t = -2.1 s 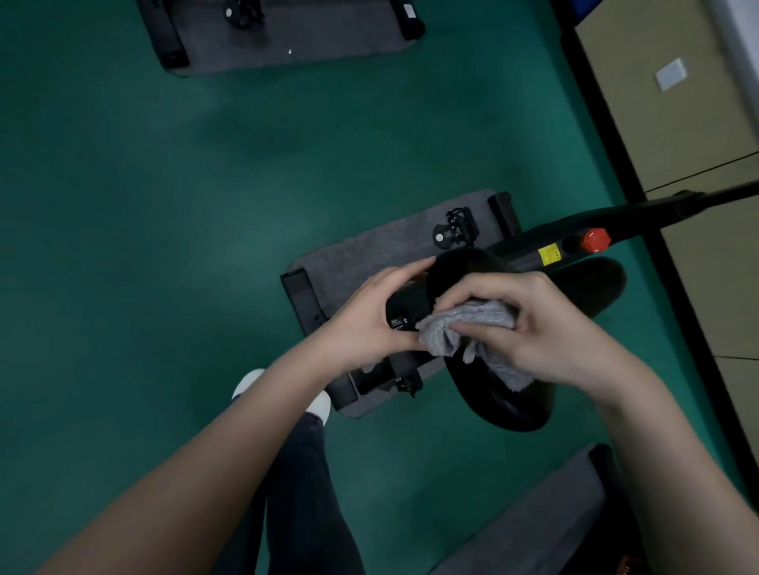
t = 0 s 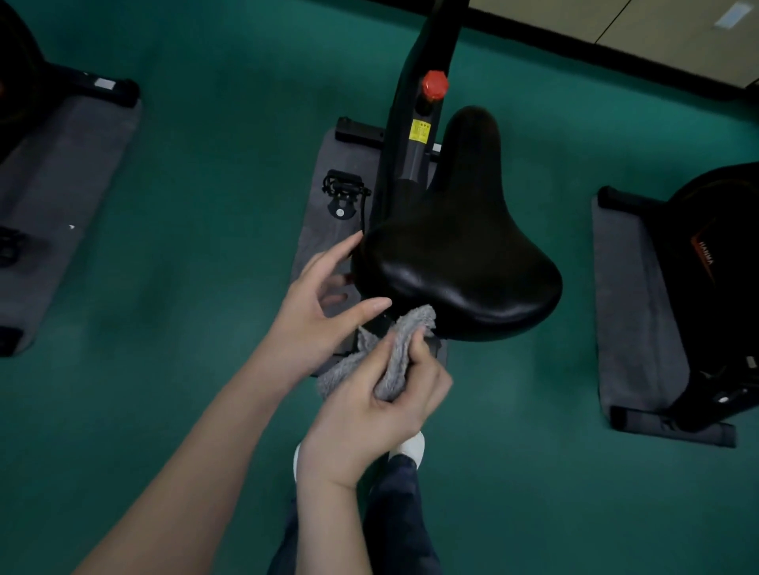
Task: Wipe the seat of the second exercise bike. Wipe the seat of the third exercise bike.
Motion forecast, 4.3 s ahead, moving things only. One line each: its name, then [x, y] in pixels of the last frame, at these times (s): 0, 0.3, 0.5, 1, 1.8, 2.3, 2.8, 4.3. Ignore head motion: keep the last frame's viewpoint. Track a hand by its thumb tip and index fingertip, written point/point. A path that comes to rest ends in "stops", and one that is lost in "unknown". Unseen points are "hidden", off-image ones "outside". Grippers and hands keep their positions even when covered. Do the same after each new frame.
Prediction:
gray cleaning cloth: hidden [422, 374] [508, 403] outside outside outside outside outside
left hand: [387, 305]/[366, 234] [386, 297]/[361, 233] [378, 303]/[353, 236] [488, 441]/[456, 341] outside outside outside outside

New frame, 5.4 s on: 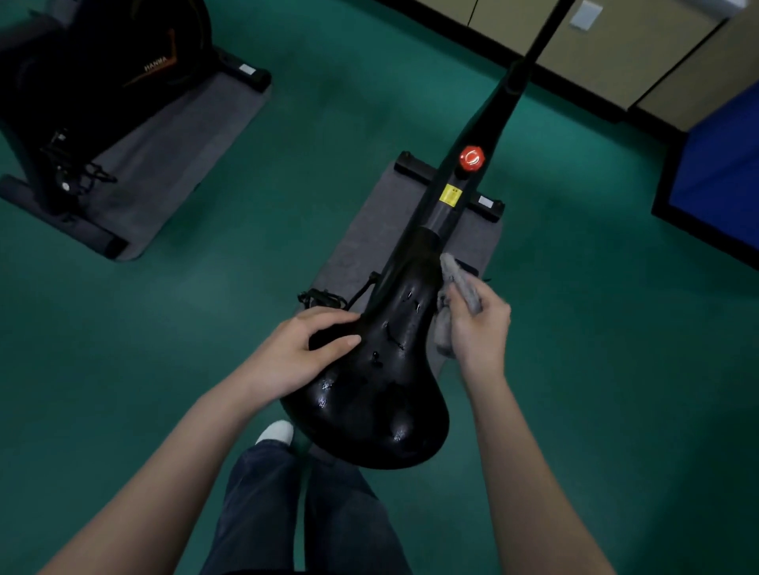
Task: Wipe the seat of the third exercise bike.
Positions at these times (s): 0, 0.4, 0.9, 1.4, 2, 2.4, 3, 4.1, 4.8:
gray cleaning cloth: [453, 298] [424, 295] [387, 354] [365, 324] [357, 367] [391, 402] [451, 412] [448, 456] [370, 510]
left hand: [366, 340]/[366, 319] [365, 339]/[364, 316] [347, 334]/[354, 315] [319, 359]/[327, 313] [310, 444]/[309, 320] [310, 441]/[313, 322] [318, 418]/[320, 319] [315, 430]/[332, 325] [280, 427]/[328, 331]
right hand: [448, 288]/[442, 275] [440, 301]/[425, 273] [399, 352]/[375, 332] [377, 320]/[351, 318] [369, 366]/[338, 342] [403, 405]/[377, 378] [446, 401]/[432, 378] [443, 440]/[448, 421] [381, 492]/[401, 486]

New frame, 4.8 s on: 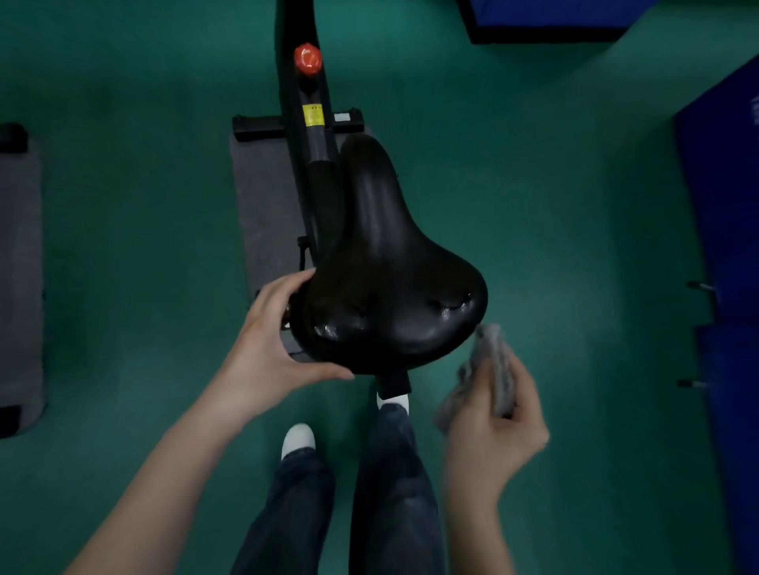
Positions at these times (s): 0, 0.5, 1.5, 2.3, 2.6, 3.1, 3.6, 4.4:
gray cleaning cloth: [484, 375] [436, 327] [376, 315] [317, 298] [321, 318] [296, 308] [291, 339] [404, 330]
left hand: [355, 380]/[323, 269] [351, 380]/[320, 273] [357, 376]/[312, 271] [367, 375]/[293, 279] [369, 372]/[280, 301] [388, 372]/[288, 333] [385, 365]/[304, 330] [383, 371]/[284, 325]
right hand: [482, 354]/[493, 336] [443, 328]/[432, 290] [384, 320]/[370, 279] [327, 292]/[293, 283] [315, 305]/[285, 328] [291, 307]/[267, 328] [288, 352]/[277, 375] [386, 330]/[369, 355]

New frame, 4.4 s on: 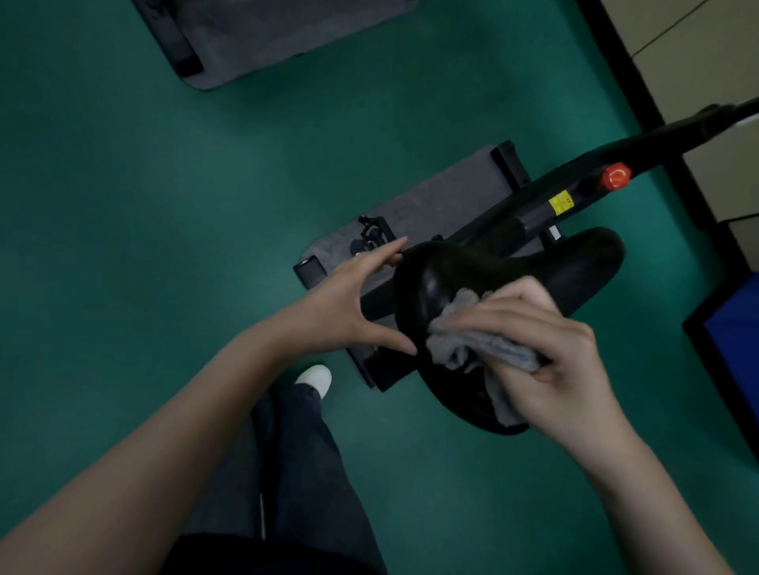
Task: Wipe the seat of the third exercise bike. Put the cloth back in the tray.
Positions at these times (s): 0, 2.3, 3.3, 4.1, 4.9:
gray cleaning cloth: [482, 350] [378, 338] outside outside outside
left hand: [419, 348]/[410, 240] [397, 280]/[461, 236] [417, 544]/[442, 491] outside outside
right hand: [468, 333]/[443, 325] [391, 338]/[413, 343] outside outside outside

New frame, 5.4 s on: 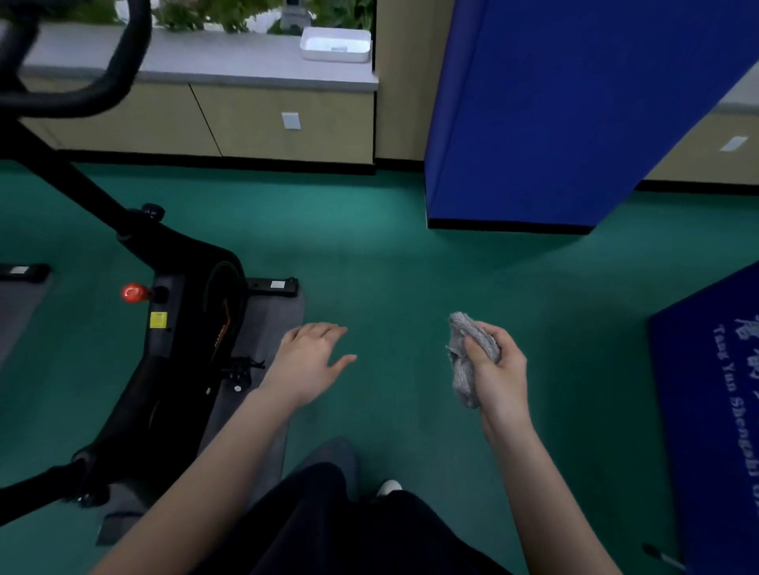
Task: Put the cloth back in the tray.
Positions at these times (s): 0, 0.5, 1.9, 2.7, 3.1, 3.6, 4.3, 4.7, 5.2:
gray cleaning cloth: [468, 356] [408, 205] [385, 28] outside outside outside outside outside outside
left hand: [354, 351]/[345, 321] [334, 219]/[324, 215] [350, 34]/[335, 49] [298, 6]/[288, 10] outside outside outside outside outside
right hand: [465, 338]/[465, 327] [404, 196]/[401, 184] [381, 23]/[377, 15] outside outside outside outside outside outside

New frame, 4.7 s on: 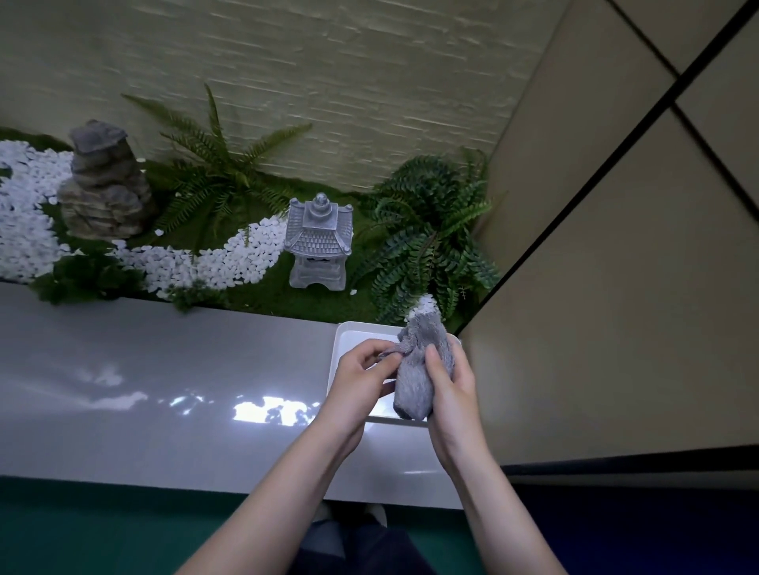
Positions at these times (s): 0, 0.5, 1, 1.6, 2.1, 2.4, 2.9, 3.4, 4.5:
gray cleaning cloth: [419, 366] [431, 375] [419, 363] [424, 362] [414, 366] [409, 378] [425, 390] [423, 396] [414, 369]
left hand: [397, 356]/[404, 355] [382, 335]/[372, 332] [419, 336]/[423, 362] [406, 340]/[409, 374] [372, 324]/[382, 344] [366, 343]/[388, 352] [406, 361]/[416, 368] [410, 358]/[425, 364] [392, 347]/[390, 355]
right hand: [426, 345]/[418, 331] [442, 354]/[429, 345] [417, 359]/[423, 324] [434, 358]/[421, 361] [449, 345]/[439, 356] [454, 347]/[454, 335] [470, 353]/[465, 340] [476, 366]/[414, 367] [436, 352]/[436, 362]

